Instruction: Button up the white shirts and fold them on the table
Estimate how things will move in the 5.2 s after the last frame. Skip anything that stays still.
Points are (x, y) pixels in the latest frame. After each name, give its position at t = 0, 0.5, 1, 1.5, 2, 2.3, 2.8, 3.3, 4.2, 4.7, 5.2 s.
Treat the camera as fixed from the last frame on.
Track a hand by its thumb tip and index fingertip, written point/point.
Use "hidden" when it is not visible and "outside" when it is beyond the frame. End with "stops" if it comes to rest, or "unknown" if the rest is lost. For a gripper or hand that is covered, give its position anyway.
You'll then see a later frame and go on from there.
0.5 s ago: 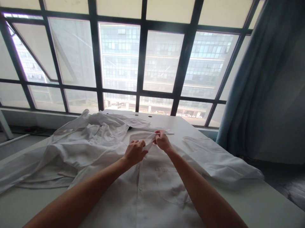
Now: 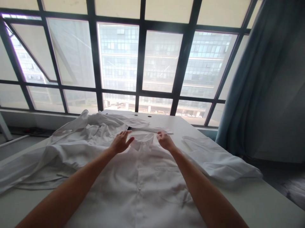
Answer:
white button-up shirt: (140, 185) (141, 183) (142, 170) (139, 191) (140, 202) (136, 220) (140, 215) (138, 225) (140, 199) (141, 189) (139, 185)
left hand: (133, 139)/(132, 134) (115, 135)/(114, 135) (114, 121)/(112, 116) unknown
right hand: (158, 137)/(157, 134) (175, 147)/(174, 146) (175, 130)/(179, 128) (152, 168)/(152, 158) (148, 176)/(149, 165) (151, 171)/(150, 164) (159, 189)/(158, 187) (178, 215)/(177, 210) (172, 227)/(175, 224) (183, 224)/(182, 220) (172, 215)/(169, 207)

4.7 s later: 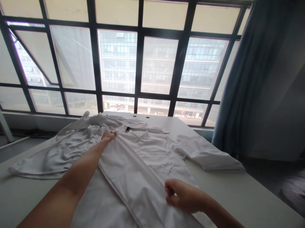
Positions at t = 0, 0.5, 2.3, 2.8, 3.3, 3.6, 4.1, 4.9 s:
white button-up shirt: (137, 179) (136, 176) (133, 192) (130, 194) (125, 198) (125, 193) (126, 195) (130, 172)
left hand: (115, 133)/(113, 137) (118, 126)/(115, 129) (107, 162)/(107, 153) unknown
right hand: (170, 203)/(169, 200) (161, 196)/(160, 191) unknown

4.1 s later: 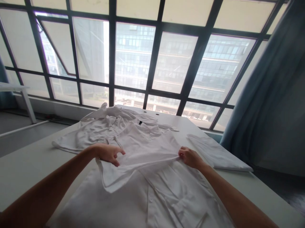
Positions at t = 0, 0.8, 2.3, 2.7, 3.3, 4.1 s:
white button-up shirt: (145, 175) (146, 160) (159, 177) (165, 183) (170, 184) (160, 184)
left hand: (116, 168)/(124, 155) (140, 188)/(151, 164) (117, 163)/(109, 164) (143, 158)/(141, 160) (162, 171)/(156, 173) (153, 185)/(158, 165)
right hand: (184, 154)/(180, 156) (164, 133)/(167, 131) (205, 173)/(208, 174) (205, 169)/(199, 164) (195, 163)/(188, 157) (162, 172)/(154, 161)

